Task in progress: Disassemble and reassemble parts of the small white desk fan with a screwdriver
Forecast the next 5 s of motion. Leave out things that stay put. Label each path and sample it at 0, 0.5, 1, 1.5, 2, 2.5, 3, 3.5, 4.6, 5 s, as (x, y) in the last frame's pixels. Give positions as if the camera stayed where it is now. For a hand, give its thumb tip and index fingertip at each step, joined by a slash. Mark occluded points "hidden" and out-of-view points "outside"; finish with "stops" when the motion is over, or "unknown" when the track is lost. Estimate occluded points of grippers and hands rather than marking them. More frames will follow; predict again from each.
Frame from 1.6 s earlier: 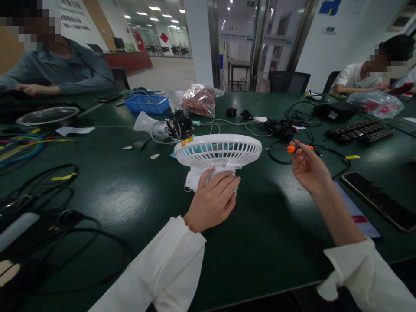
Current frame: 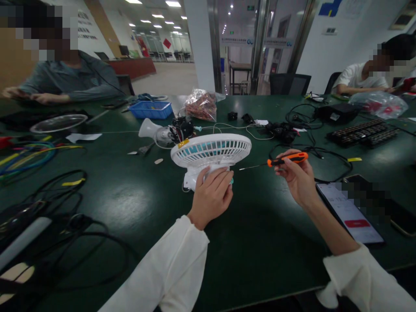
orange and black screwdriver: (281, 160) (267, 166) (274, 172) (266, 176) (264, 175) (292, 172) (285, 166) (280, 166) (281, 174) (277, 162)
right hand: (284, 161)/(286, 156) (272, 164)/(273, 157) (285, 156)/(276, 156) (273, 166)/(269, 157) (279, 159)/(267, 163) (287, 161)/(287, 157) (283, 161)/(282, 159) (277, 170)/(276, 164) (277, 167)/(278, 162) (278, 163)/(275, 163)

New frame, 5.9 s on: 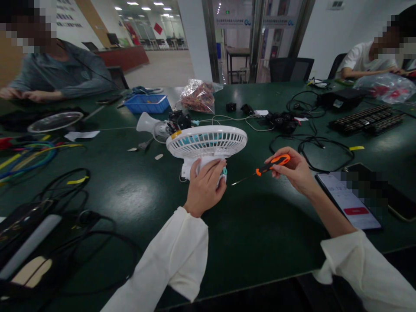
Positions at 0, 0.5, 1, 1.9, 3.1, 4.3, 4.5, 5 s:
left hand: (221, 180)/(228, 163) (222, 179)/(228, 165) (222, 179)/(228, 165) (223, 176)/(225, 170) (224, 175)/(227, 169) stops
right hand: (274, 168)/(276, 158) (281, 160)/(281, 151) (275, 161)/(273, 156) (276, 161)/(272, 157) (276, 156)/(276, 168) (276, 159)/(274, 157) (277, 160)/(274, 156) (280, 153)/(276, 165)

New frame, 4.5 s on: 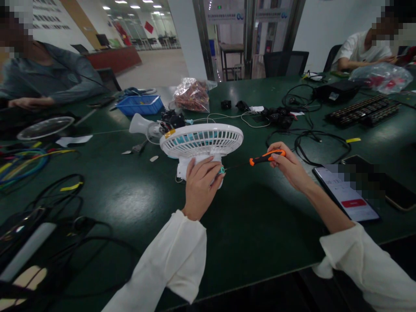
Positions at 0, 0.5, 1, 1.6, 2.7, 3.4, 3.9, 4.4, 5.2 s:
white desk fan with grille: (202, 148) (202, 149) (203, 149) (206, 149) (199, 150) (213, 151) (240, 123) (239, 118) (231, 117)
orange and black screwdriver: (262, 159) (262, 161) (262, 159) (265, 160) (260, 164) (269, 158) (282, 149) (273, 149) (272, 148)
left hand: (220, 175)/(224, 169) (222, 175)/(225, 169) (222, 175)/(224, 169) (225, 177)/(230, 171) (219, 177)/(225, 168) (228, 178)/(236, 171) (248, 146)/(253, 144) (246, 138)/(251, 135) (214, 135)/(217, 121)
right hand: (272, 156)/(269, 153) (275, 149)/(271, 161) (271, 155)/(268, 152) (272, 152)/(269, 154) (268, 153)/(271, 169) (275, 153)/(275, 156) (289, 142)/(290, 153) (280, 147)/(280, 156) (273, 152)/(272, 148)

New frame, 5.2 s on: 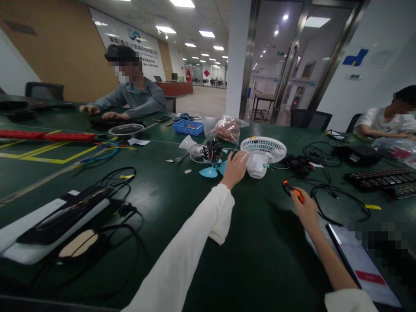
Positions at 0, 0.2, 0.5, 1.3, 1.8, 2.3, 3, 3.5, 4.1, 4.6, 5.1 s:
orange and black screwdriver: (292, 190) (289, 191) (285, 192) (285, 197) (282, 198) (279, 202) stops
bare fan motor with blue blades: (212, 153) (212, 153) (212, 153) (212, 153) (212, 153) (212, 153) (212, 153) (214, 154) (214, 169) (218, 190) (219, 197)
left hand: (245, 165)/(250, 155) (229, 156)/(234, 148) (227, 153)/(229, 153) (243, 188)/(248, 187) (255, 213)/(260, 211) (249, 204)/(256, 197) (218, 181)/(216, 180) (214, 179)/(216, 180) (215, 205)/(215, 207) (222, 232)/(216, 237) (226, 242)/(219, 248)
right hand: (293, 193)/(293, 190) (290, 194)/(289, 191) (287, 195)/(286, 192) (286, 197)/(285, 194) (284, 199)/(283, 196) (284, 206)/(282, 200) (284, 207)/(281, 200) (283, 206)/(281, 200) (283, 207)/(280, 200) stops

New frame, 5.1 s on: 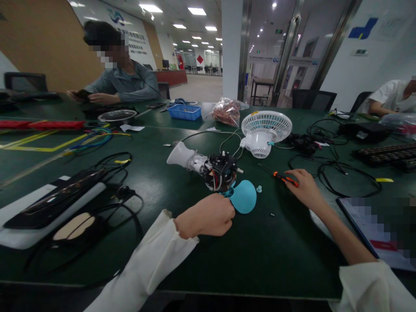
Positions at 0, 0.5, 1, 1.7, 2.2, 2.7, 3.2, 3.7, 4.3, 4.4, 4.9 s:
bare fan motor with blue blades: (220, 173) (222, 180) (224, 184) (227, 184) (227, 184) (227, 184) (227, 184) (227, 184) (229, 184) (230, 184) (229, 180)
left hand: (230, 218)/(222, 225) (229, 231)/(223, 236) (227, 240)/(219, 249) (223, 162)/(234, 156) (217, 160)/(236, 164) (210, 148)/(224, 157) (208, 147)/(220, 157) (206, 155)/(221, 159) (243, 200)/(243, 189) (243, 199)/(243, 187) (240, 189)/(243, 179)
right hand: (288, 182)/(284, 173) (276, 189)/(271, 184) (276, 216)/(268, 209) (273, 205)/(270, 203) (273, 203)/(270, 203) (271, 201)/(268, 200) (259, 191)/(256, 184) (259, 183)/(254, 178) (254, 198)/(253, 185) (253, 198)/(253, 190) (257, 197)/(255, 191)

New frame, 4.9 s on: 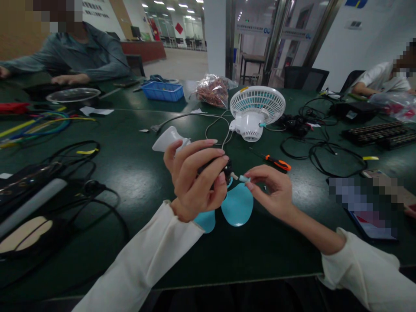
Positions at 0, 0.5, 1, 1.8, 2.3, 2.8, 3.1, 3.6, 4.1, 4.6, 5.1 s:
bare fan motor with blue blades: (213, 169) (211, 169) (210, 168) (209, 169) (211, 164) stops
small teal knob: (244, 179) (240, 178) (239, 176) (235, 171) hidden hidden hidden hidden hidden hidden hidden
small metal screw: hidden hidden hidden hidden (265, 187) (264, 185) (251, 177) (248, 175) (240, 178) stops
left hand: (226, 180)/(229, 168) (223, 177)/(230, 163) (224, 173)/(229, 161) (227, 171)/(233, 166) (241, 181)/(247, 173) (239, 180)/(248, 173) (234, 177)/(245, 172) (235, 174)/(244, 175) (236, 174)/(243, 172) stops
right hand: (247, 186)/(244, 180) (241, 186)/(238, 180) (241, 183)/(236, 176) (235, 174)/(232, 164) (264, 186)/(258, 179) (265, 186)/(263, 187) (253, 178)/(248, 176) (249, 179)/(248, 175) (244, 182)/(242, 177) (240, 178)/(243, 175) (244, 180)/(241, 179)

